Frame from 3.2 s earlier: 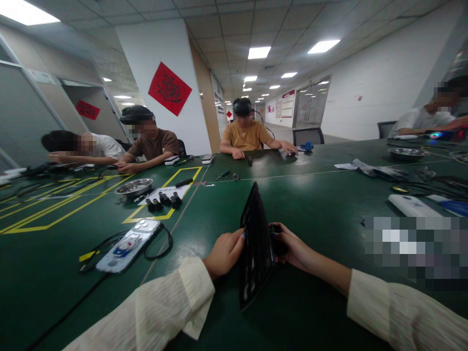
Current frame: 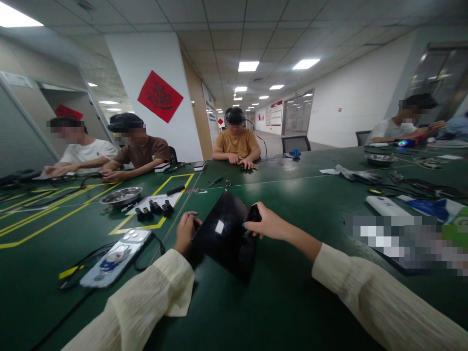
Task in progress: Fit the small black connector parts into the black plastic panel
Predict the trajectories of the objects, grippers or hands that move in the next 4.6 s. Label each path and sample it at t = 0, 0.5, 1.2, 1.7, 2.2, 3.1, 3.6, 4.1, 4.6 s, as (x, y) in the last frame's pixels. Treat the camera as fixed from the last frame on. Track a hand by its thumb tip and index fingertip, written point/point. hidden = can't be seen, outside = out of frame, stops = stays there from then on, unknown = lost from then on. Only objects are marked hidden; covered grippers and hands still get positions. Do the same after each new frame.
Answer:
black plastic panel with attached connector: (227, 234) (224, 239) (224, 248) (225, 249) (224, 247) (237, 235) (247, 224) (261, 209) (295, 199)
left hand: (195, 215)/(197, 215) (187, 216)/(189, 216) (192, 216)/(196, 216) (199, 217)/(202, 219) (204, 217)/(206, 220) (205, 219)/(207, 221) (207, 219)/(209, 221) (207, 220)/(209, 222) (227, 239)/(227, 238)
right hand: (244, 227)/(250, 215) (229, 227)/(236, 213) (220, 233)/(230, 209) (221, 235)/(233, 203) (208, 286)/(205, 249) (212, 268)/(214, 238) (220, 257)/(219, 236) (247, 223)/(245, 212) (281, 205)/(279, 200)

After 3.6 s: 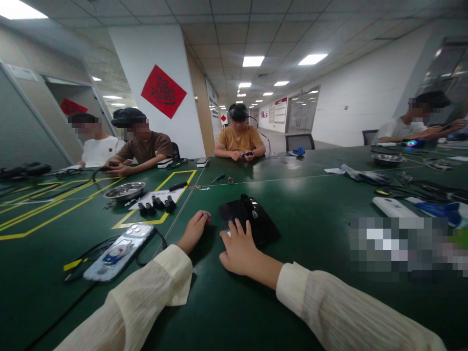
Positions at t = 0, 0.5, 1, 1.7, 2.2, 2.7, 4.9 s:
black plastic panel with attached connector: (249, 222) (264, 207) (298, 198) (329, 197) (342, 197) (342, 196) hidden
left hand: (209, 215)/(211, 218) (209, 216)/(211, 219) (228, 236)/(228, 236) (219, 238)/(233, 234) (214, 240)/(232, 237) (218, 239)/(230, 237) (222, 240)/(230, 240)
right hand: (222, 254)/(221, 233) (249, 221)/(247, 210) (284, 204)/(281, 199) (312, 198)/(310, 194) (324, 197)/(324, 194) (325, 197)/(325, 194) unknown

